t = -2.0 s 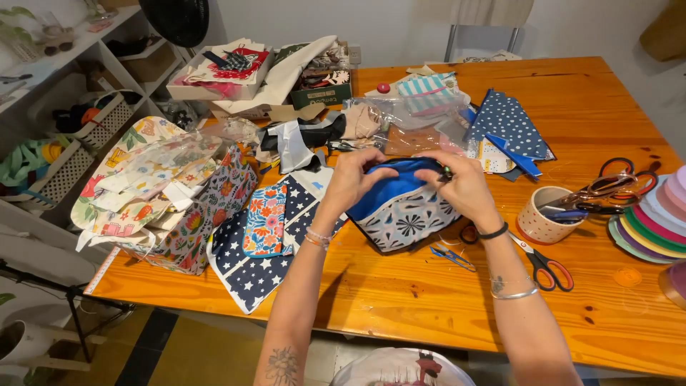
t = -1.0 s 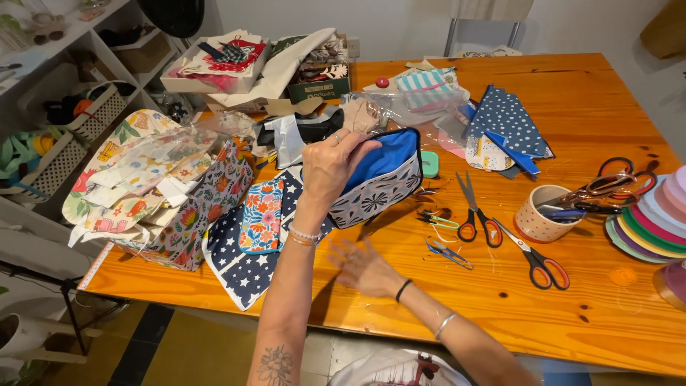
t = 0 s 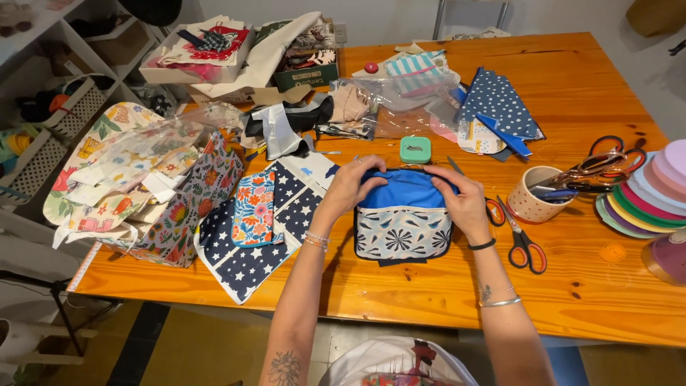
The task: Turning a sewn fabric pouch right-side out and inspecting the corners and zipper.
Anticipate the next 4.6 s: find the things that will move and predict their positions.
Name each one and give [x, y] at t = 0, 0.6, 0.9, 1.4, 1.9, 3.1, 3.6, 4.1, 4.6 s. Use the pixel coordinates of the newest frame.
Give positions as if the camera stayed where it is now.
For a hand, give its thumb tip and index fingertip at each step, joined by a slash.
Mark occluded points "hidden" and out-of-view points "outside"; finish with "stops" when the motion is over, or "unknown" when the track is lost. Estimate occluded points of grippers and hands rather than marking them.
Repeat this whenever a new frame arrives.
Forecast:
patterned fabric pouch with blue lining: [403, 217] [405, 215] [412, 204] [409, 212] [406, 216] [409, 219] [407, 212] [399, 218] [405, 217]
left hand: [387, 181]/[384, 172] [396, 182]/[405, 183] [399, 183]/[409, 171] [401, 185]/[402, 186] [404, 186]/[402, 187] [378, 169]/[382, 169] [410, 177]/[408, 178] [396, 199]/[400, 197] [401, 185]/[409, 189]
right hand: [433, 177]/[423, 171] [429, 188]/[427, 188] [430, 189]/[428, 189] [426, 189]/[425, 191] [427, 188]/[431, 191] [424, 194]/[424, 195] [421, 188]/[421, 190] [415, 193]/[412, 196] [423, 190]/[420, 191]

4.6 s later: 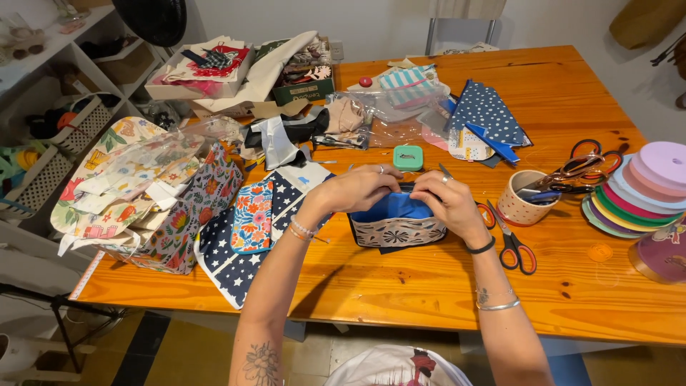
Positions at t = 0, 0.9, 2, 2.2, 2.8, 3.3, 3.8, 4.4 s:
patterned fabric pouch with blue lining: [397, 219] [393, 227] [397, 216] [400, 213] [388, 223] [390, 242] [389, 251] [390, 249]
left hand: [391, 188]/[400, 192] [392, 204]/[385, 197] [400, 221]/[400, 202] [400, 224]/[401, 201] [405, 212]/[407, 191] [409, 211]/[409, 201] [406, 219]/[408, 204] [393, 201]/[394, 201]
right hand: [412, 192]/[410, 193] [423, 202]/[416, 194] [402, 220]/[408, 199] [401, 225]/[409, 200] [420, 207]/[423, 196] [414, 196]/[413, 193] [411, 200]/[411, 204] [404, 197]/[404, 195]

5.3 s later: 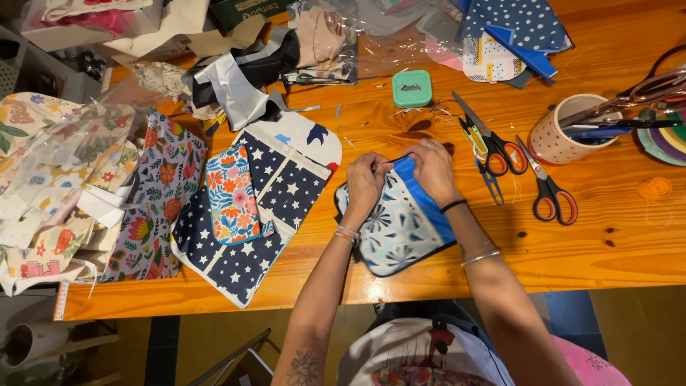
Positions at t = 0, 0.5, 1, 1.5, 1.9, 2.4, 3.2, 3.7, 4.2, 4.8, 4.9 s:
patterned fabric pouch with blue lining: [399, 214] [419, 205] [410, 215] [416, 221] stops
left hand: [393, 163]/[388, 166] [382, 157]/[381, 161] [372, 156]/[374, 157] [381, 171]/[386, 170] [393, 170]/[395, 168] [392, 167]/[393, 170] [394, 164]/[387, 173] [393, 163]/[390, 167] [394, 174]/[405, 170] [385, 175]/[399, 163] [384, 168]/[392, 163]
right hand: [410, 153]/[405, 155] [385, 188]/[395, 159] [379, 218]/[372, 187] [378, 210]/[388, 181] [401, 170]/[398, 166] [404, 163]/[405, 165] [415, 166]/[413, 169] [415, 150]/[420, 154] [421, 160]/[419, 158] [416, 181]/[411, 163] [407, 185]/[401, 167]

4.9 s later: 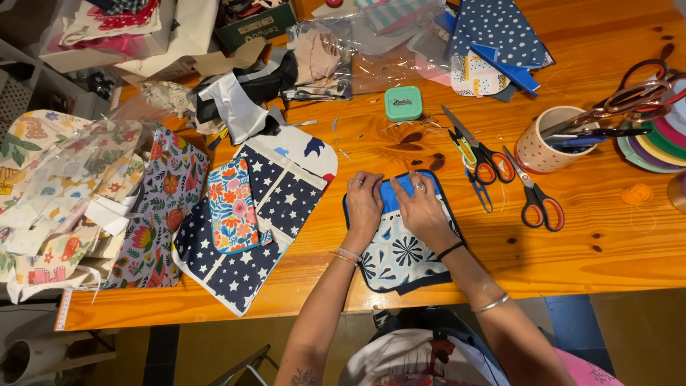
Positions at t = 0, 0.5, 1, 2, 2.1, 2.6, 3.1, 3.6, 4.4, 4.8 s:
patterned fabric pouch with blue lining: [404, 231] [401, 230] [405, 230] [416, 229] [416, 230] [413, 228] [410, 228] [412, 227] [414, 217] [414, 216]
left hand: [376, 180]/[384, 175] [364, 184]/[359, 188] [382, 179]/[379, 181] [391, 181]/[392, 180] [392, 182]/[391, 181] [391, 179]/[389, 177] [389, 176]/[388, 175] [388, 178]/[388, 179] [396, 166]/[396, 169] [395, 166]/[394, 169]
right hand: [399, 196]/[392, 178] [390, 201]/[389, 176] [389, 202]/[392, 175] [398, 94]/[399, 99] [402, 87]/[404, 93] [408, 103]/[404, 104] [404, 172]/[398, 173] [412, 95]/[407, 95] [390, 102]/[391, 105] [401, 112]/[398, 113]

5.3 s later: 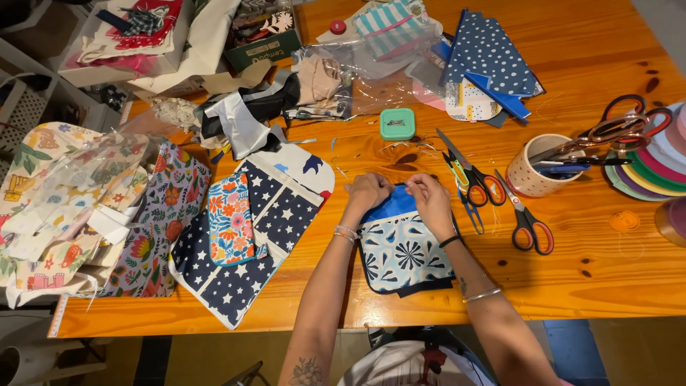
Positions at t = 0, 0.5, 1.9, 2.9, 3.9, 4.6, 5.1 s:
patterned fabric pouch with blue lining: [406, 239] [407, 238] [404, 238] [405, 238] [409, 253] stops
left hand: [389, 186]/[389, 188] [391, 186]/[389, 188] [390, 186]/[391, 187] [389, 186]/[392, 187] [384, 208]/[386, 196] [386, 203]/[395, 192] [378, 200]/[385, 185]
right hand: [411, 183]/[408, 182] [407, 183]/[406, 182] [408, 185]/[406, 184] [406, 185]/[402, 185] [403, 209]/[391, 195] [395, 218]/[393, 197] [396, 215]/[394, 196]

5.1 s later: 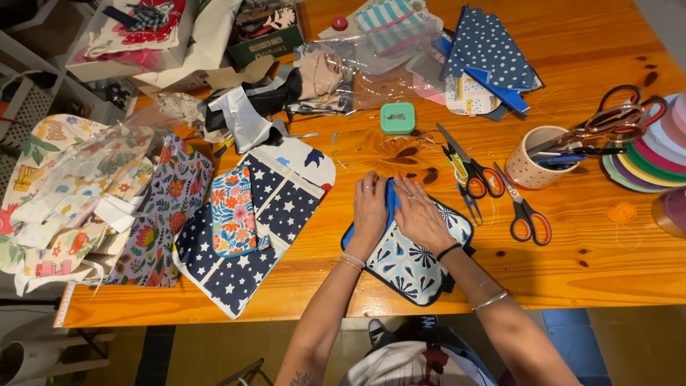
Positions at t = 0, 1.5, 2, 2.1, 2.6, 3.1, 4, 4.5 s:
left hand: [378, 192]/[385, 177] [405, 187]/[397, 179] [406, 187]/[402, 180] [402, 188]/[398, 177] [397, 183]/[397, 179] stops
right hand: [395, 206]/[394, 187] [405, 176]/[404, 186] [410, 172]/[408, 183] [412, 170]/[408, 181] [409, 179]/[407, 179] [406, 185]/[405, 178] [406, 181]/[403, 182] [406, 180]/[403, 181]

